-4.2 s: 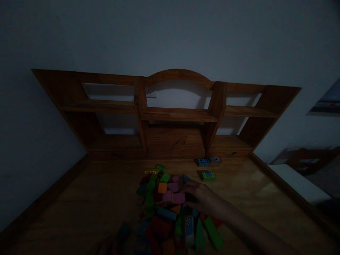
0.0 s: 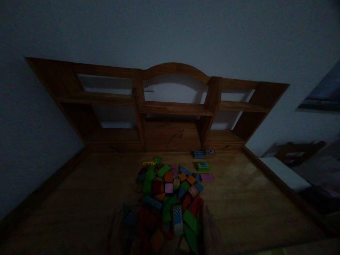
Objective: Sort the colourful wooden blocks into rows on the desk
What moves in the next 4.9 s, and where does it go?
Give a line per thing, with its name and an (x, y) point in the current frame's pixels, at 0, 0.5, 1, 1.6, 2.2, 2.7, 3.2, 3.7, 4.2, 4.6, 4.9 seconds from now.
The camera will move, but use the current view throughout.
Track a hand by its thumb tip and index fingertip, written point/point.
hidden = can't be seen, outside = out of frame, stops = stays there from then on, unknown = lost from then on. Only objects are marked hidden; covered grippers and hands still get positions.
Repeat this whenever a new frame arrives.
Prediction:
flat red rectangular block: (196, 206) (201, 204) (203, 209) (211, 194) stops
right hand: (192, 232)/(204, 207) (198, 213)/(206, 192) (206, 212)/(196, 201) (214, 197)/(208, 188) (219, 198)/(214, 185) (185, 241)/(177, 216) (166, 206)/(162, 190) (156, 193)/(152, 185) (171, 185)/(168, 179) (181, 179)/(171, 167) (176, 177)/(170, 167)

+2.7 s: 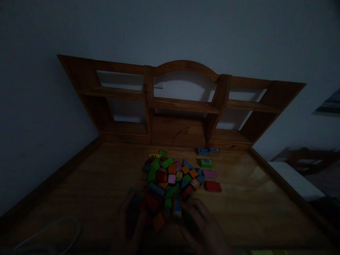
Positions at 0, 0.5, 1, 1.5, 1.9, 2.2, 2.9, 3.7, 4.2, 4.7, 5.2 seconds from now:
small tan wooden block: (179, 176) hidden hidden hidden hidden hidden hidden (184, 175) (220, 176) (216, 188) (211, 199)
left hand: (145, 218)/(139, 199) (146, 220)/(141, 202) (141, 217)/(141, 199) (133, 216)/(136, 200) (131, 211)/(133, 196) (128, 212)/(131, 195) (130, 215)/(131, 198) (128, 214)/(128, 198) (129, 214)/(128, 197) (128, 218)/(130, 199) (128, 217)/(130, 199)
right hand: (185, 227)/(178, 204) (169, 194)/(165, 179) (160, 182)/(157, 174) (175, 177)/(171, 171) (184, 172)/(175, 160) (179, 170)/(174, 161) (184, 170)/(181, 164) (184, 178)/(180, 175) (222, 179)/(219, 173) (218, 192)/(212, 186) (214, 202)/(208, 200)

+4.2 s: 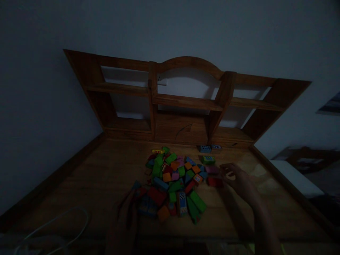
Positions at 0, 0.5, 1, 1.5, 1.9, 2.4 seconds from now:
small tan wooden block: (223, 172) (219, 184) (213, 194) stops
left hand: (134, 206)/(133, 190) (134, 209)/(135, 192) (134, 209)/(135, 192) (135, 208)/(137, 193) (161, 200)/(151, 184) (159, 197)/(153, 181)
right hand: (225, 175)/(221, 169) (220, 188)/(215, 182) (216, 196)/(210, 195) unknown

